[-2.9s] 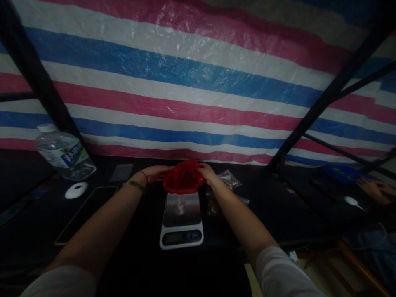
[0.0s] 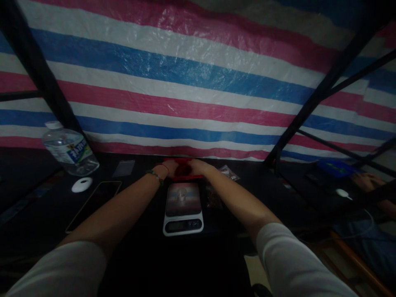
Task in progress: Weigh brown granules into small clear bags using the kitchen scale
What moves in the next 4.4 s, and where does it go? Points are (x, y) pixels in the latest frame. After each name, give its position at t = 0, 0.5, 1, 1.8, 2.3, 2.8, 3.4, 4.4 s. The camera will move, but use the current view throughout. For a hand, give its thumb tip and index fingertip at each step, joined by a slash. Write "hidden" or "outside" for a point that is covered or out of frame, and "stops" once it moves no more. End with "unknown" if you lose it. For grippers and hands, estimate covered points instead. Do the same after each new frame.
small clear plastic cup: (182, 195) (182, 195) (182, 195) (182, 195) (179, 192) (170, 191) (177, 201) (174, 192)
right hand: (190, 175)/(185, 169) (188, 170)/(186, 170) (190, 169)/(191, 169) (195, 209)/(195, 190) (180, 196)/(177, 186) (169, 192)/(166, 184) (178, 205)/(173, 196) (175, 195)/(168, 188)

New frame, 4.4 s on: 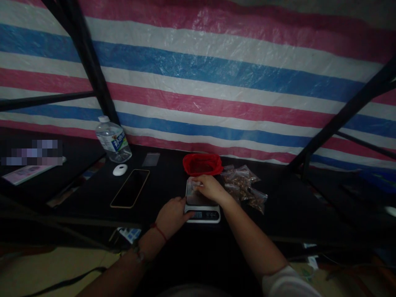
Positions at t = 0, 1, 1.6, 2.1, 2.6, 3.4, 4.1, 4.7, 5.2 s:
small clear plastic cup: (196, 185) (194, 184) (199, 177) (211, 179) (206, 181) (208, 181) (193, 196) (203, 170) (205, 177)
left hand: (193, 213)/(188, 206) (193, 213)/(188, 207) (194, 213)/(188, 207) (190, 208)/(186, 206) (192, 209)/(190, 203) (192, 210)/(190, 203) (191, 208)/(189, 205) (199, 207)/(198, 193) (174, 169)/(171, 173)
right hand: (197, 188)/(190, 180) (195, 188)/(190, 178) (198, 180)/(196, 171) (211, 183)/(208, 174) (207, 182)/(202, 176) (207, 183)/(201, 176) (191, 200)/(187, 190) (201, 173)/(201, 163) (205, 181)/(202, 172)

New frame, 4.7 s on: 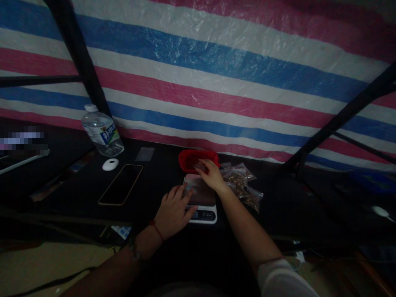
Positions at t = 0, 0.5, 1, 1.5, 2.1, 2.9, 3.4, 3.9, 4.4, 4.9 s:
small clear plastic cup: (199, 167) (202, 174) (199, 181) stops
small clear zip bag: (225, 167) (225, 167) (225, 167) (227, 163) (202, 158) (200, 156) (203, 157) (202, 156) (208, 151) (215, 150)
left hand: (194, 206)/(193, 191) (168, 166)/(165, 170) (187, 145)/(188, 144) (186, 154)/(188, 151) (199, 161)/(202, 161) (201, 164)/(203, 164) (200, 163)/(201, 165) (199, 155)/(198, 158) (205, 146)/(204, 149) (195, 164)/(196, 165)
right hand: (197, 170)/(197, 160) (201, 179)/(198, 170) (230, 171)/(232, 164) (232, 166)/(232, 159) (210, 160)/(206, 153) (203, 162)/(200, 161) (205, 161)/(203, 162) (208, 160)/(205, 161) (217, 156)/(221, 149) (221, 154)/(222, 152)

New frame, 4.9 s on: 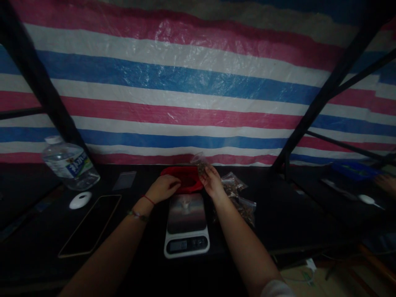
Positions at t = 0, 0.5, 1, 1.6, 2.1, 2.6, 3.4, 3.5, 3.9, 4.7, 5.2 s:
small clear zip bag: (200, 164) (202, 165) (193, 172) (186, 180) (188, 176) (185, 177) (185, 175) (186, 176) (187, 180) (187, 176) (189, 174)
left hand: (180, 184)/(182, 184) (186, 189)/(187, 190) (178, 183)/(182, 180) (182, 186)/(184, 183) (178, 181)/(180, 181) (177, 180)/(179, 181) (177, 179)/(178, 180) (177, 180)/(179, 181) (179, 180)/(181, 178) (178, 178)/(179, 178) (182, 183)/(183, 182)
right hand: (205, 168)/(207, 166) (208, 167)/(210, 166) (201, 171)/(201, 168) (194, 179)/(187, 173) (197, 174)/(193, 171) (200, 174)/(197, 165) (193, 180)/(190, 177) (192, 180)/(189, 175) (195, 180)/(190, 174) (195, 176)/(193, 170) (194, 176)/(192, 177)

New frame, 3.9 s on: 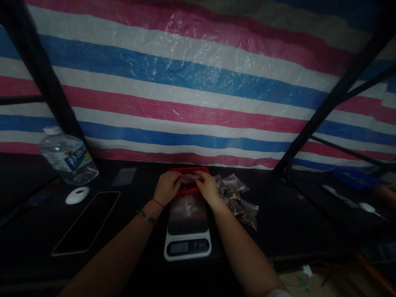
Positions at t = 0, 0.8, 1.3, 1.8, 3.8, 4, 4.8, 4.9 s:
small clear zip bag: (189, 179) (190, 175) (192, 173) (193, 183) (155, 186) (153, 185) (150, 188) (150, 188)
small clear zip bag: (218, 181) (218, 181) (218, 181) (218, 181) (216, 172) (208, 169) (189, 176) (188, 174)
left hand: (181, 179)/(183, 177) (180, 177)/(181, 176) (185, 182)/(185, 181) (181, 180)/(185, 178) (159, 194)/(162, 186) (160, 184)/(159, 180) (185, 179)/(185, 178) (184, 178)/(184, 178)
right hand: (198, 180)/(193, 173) (198, 176)/(196, 169) (197, 176)/(194, 176) (200, 172)/(194, 169) (220, 169)/(218, 163) (213, 170)/(213, 160) (197, 177)/(194, 170) (195, 178)/(192, 174)

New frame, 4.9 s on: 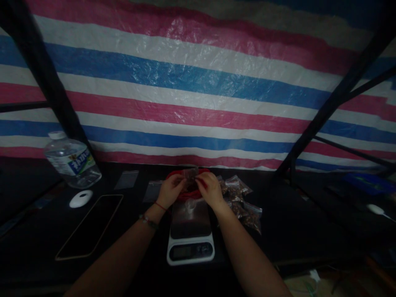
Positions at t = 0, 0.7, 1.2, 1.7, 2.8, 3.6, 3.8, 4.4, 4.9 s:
left hand: (186, 180)/(186, 180) (188, 182)/(189, 185) (189, 185)/(188, 191) (182, 179)/(185, 181) (184, 180)/(186, 175) (183, 180)/(185, 179) (183, 179)/(184, 178) (186, 181)/(181, 167) (179, 177)/(178, 172)
right hand: (197, 181)/(194, 177) (189, 186)/(185, 181) (195, 183)/(193, 186) (200, 177)/(199, 170) (201, 177)/(199, 174) (200, 178)/(197, 177) (197, 180)/(196, 174) (202, 176)/(204, 175) (199, 177)/(200, 176)

